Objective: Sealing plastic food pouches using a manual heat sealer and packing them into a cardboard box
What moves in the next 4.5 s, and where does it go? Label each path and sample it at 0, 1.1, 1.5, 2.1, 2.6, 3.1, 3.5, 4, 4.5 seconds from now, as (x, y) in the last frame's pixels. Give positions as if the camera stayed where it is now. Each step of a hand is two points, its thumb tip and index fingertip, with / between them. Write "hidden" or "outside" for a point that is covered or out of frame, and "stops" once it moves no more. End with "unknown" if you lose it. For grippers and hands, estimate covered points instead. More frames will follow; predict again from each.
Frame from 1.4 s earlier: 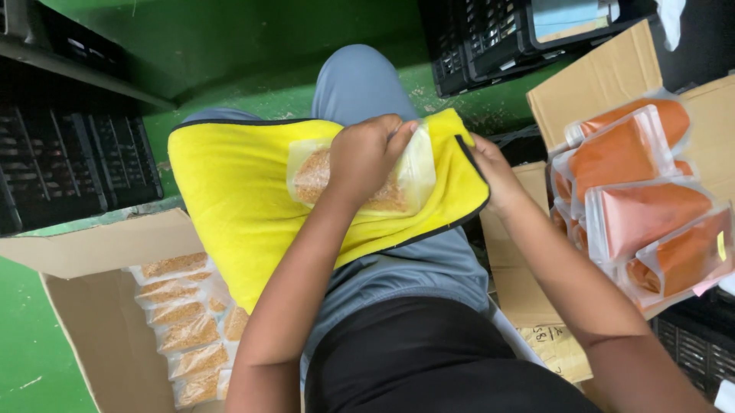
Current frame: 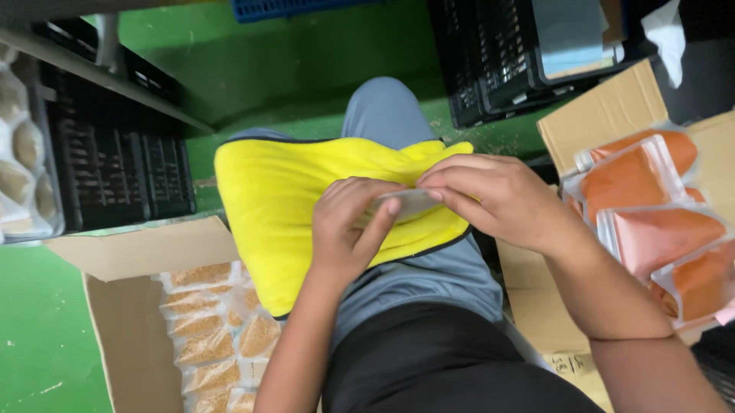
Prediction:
clear pouch of golden granules: (396, 204) outside outside outside outside outside outside outside outside
left hand: (399, 201)/(405, 189) outside outside outside outside outside outside outside outside

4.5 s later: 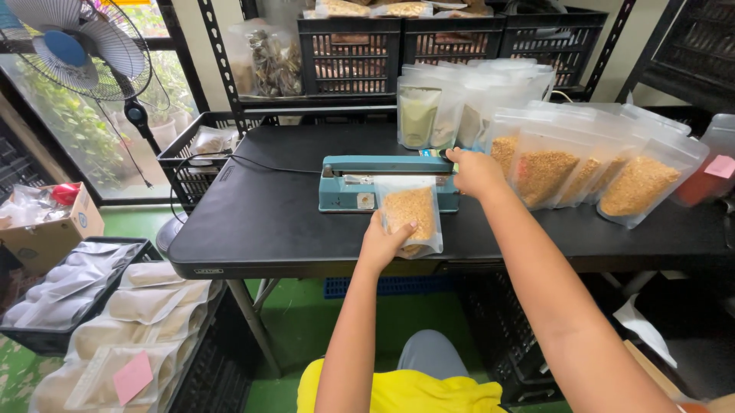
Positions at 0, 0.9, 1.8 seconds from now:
clear pouch of golden granules: (409, 215) (408, 214) (503, 209)
teal heat sealer lever: (388, 164) (388, 163) (397, 143)
left hand: (428, 223)/(391, 208) (420, 223)/(387, 209) (504, 244)/(480, 200)
right hand: (463, 174)/(446, 151) (462, 172)/(450, 150) (526, 166)/(525, 165)

